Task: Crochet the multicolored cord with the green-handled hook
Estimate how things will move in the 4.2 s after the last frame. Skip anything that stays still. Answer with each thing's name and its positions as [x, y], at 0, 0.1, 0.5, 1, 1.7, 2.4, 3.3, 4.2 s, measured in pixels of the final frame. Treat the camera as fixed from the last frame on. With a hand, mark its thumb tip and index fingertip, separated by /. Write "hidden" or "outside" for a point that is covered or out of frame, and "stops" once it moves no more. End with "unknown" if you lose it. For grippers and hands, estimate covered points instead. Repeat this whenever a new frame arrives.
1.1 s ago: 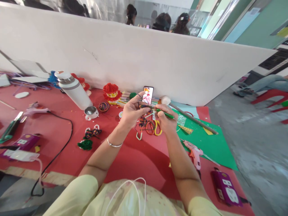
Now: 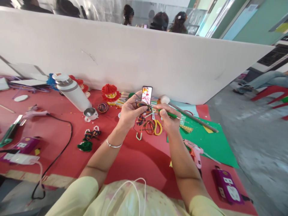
green-handled crochet hook: [168, 113] [168, 113] [168, 113] [168, 114] [163, 117] [164, 115] [168, 117] [171, 119]
left hand: [149, 107]/[143, 89] [150, 108]/[144, 89] [150, 109]/[143, 88] [148, 109]/[144, 91] [148, 107]/[140, 91] [149, 109]/[142, 91] [147, 110]/[145, 96] [147, 115]/[149, 99]
right hand: [160, 110]/[156, 108] [160, 110]/[156, 107] [160, 110]/[156, 107] [158, 109]/[154, 108] [156, 110]/[154, 108] [154, 108]/[153, 107] [158, 118]/[156, 113] [160, 122]/[158, 117]

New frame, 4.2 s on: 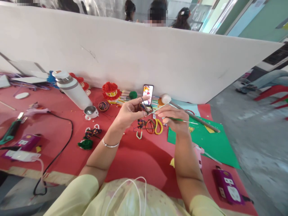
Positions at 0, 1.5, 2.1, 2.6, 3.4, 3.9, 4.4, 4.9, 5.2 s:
green-handled crochet hook: [173, 119] [167, 111] [167, 113] [163, 111] [164, 117] [164, 120] [168, 120] [163, 119] [166, 118]
multicolored crocheted cord: [143, 119] [144, 122] [143, 122] [145, 120] [146, 124] [147, 124] [139, 124] [144, 125] [142, 121]
left hand: [148, 114]/[151, 98] [147, 107]/[145, 95] [149, 109]/[148, 95] [149, 106]/[147, 95] [150, 108]/[145, 91] [149, 110]/[149, 98] [143, 113]/[146, 103] [151, 116]/[149, 102] [148, 111]/[146, 101]
right hand: [162, 121]/[159, 116] [163, 106]/[158, 106] [161, 112]/[157, 109] [161, 106]/[156, 106] [156, 111]/[153, 109] [152, 119]/[152, 113] [153, 123]/[152, 116] [153, 118]/[150, 112] [157, 114]/[153, 111]

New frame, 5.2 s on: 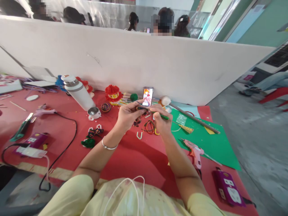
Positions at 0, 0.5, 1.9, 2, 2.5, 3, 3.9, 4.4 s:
green-handled crochet hook: [162, 116] [162, 115] [159, 113] [154, 110] [154, 102] [155, 103] stops
multicolored crocheted cord: [140, 119] [147, 121] [138, 123] [139, 123] [141, 119] stops
left hand: [147, 110]/[145, 102] [148, 111]/[147, 103] [145, 109]/[146, 110] [143, 107]/[143, 109] [142, 104]/[142, 104] [143, 104]/[143, 105] stops
right hand: [154, 113]/[151, 110] [155, 111]/[152, 108] [152, 109]/[150, 109] [154, 108]/[149, 107] [145, 109]/[147, 110] stops

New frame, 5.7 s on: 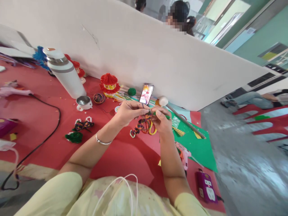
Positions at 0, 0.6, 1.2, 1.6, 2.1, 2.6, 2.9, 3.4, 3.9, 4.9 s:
green-handled crochet hook: [163, 115] [166, 116] [168, 115] [169, 116] [169, 117] [166, 122] [159, 121] [159, 121] [159, 123] [157, 125]
multicolored crocheted cord: [141, 124] [145, 117] [147, 119] [148, 120] [142, 122] [143, 119] [142, 119] [143, 119] [140, 121] [141, 123]
left hand: [150, 111]/[148, 111] [148, 101]/[148, 103] [150, 112]/[150, 99] [149, 113]/[151, 102] [147, 112]/[149, 106] [147, 111]/[147, 103] [146, 105]/[144, 96] [147, 108]/[147, 97] [147, 108]/[146, 98] [148, 109]/[147, 100]
right hand: [155, 110]/[153, 112] [159, 109]/[154, 109] [160, 108]/[154, 108] [163, 110]/[156, 110] [160, 114]/[154, 113] [154, 117]/[151, 113] [148, 117]/[147, 110] [147, 117]/[146, 111] [148, 116]/[147, 111] [145, 119]/[144, 116]

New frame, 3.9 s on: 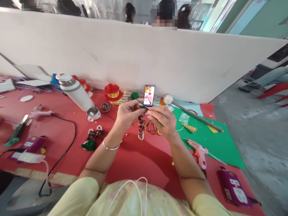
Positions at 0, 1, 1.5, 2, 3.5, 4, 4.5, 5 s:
green-handled crochet hook: [161, 122] [159, 124] [159, 125] [162, 123] [162, 118] [167, 118] [172, 124] [177, 124]
multicolored crocheted cord: [142, 123] [143, 125] [145, 123] [141, 119] [143, 117] [151, 122] [143, 129] [153, 127]
left hand: [147, 109]/[145, 100] [147, 110]/[146, 102] [148, 110]/[145, 98] [144, 109]/[145, 102] [149, 110]/[146, 101] [152, 110]/[150, 103] [147, 116]/[149, 109] [156, 117]/[153, 107]
right hand: [150, 117]/[146, 112] [147, 120]/[145, 117] [148, 118]/[146, 113] [150, 118]/[145, 113] [153, 115]/[149, 111] [160, 116]/[156, 111] [160, 124]/[158, 117] [168, 123]/[162, 117]

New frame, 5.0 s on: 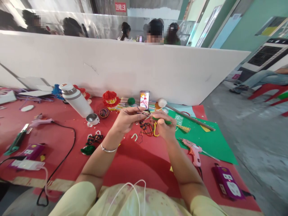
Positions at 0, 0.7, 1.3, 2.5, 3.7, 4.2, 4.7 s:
green-handled crochet hook: [165, 121] [166, 125] [168, 126] [163, 119] [159, 121] [157, 123] [159, 121]
multicolored crocheted cord: [145, 125] [139, 129] [136, 134] [147, 119] [140, 124] [142, 126] [144, 124]
left hand: [147, 116]/[145, 109] [146, 120]/[146, 113] [143, 128]/[146, 123] [144, 113]/[142, 104] [143, 113]/[142, 100] [143, 115]/[145, 100] [144, 112]/[143, 101]
right hand: [158, 121]/[153, 117] [154, 128]/[151, 121] [159, 133]/[154, 126] [158, 118]/[154, 113] [148, 117]/[148, 115] [145, 121]/[145, 117] [150, 117]/[148, 114]

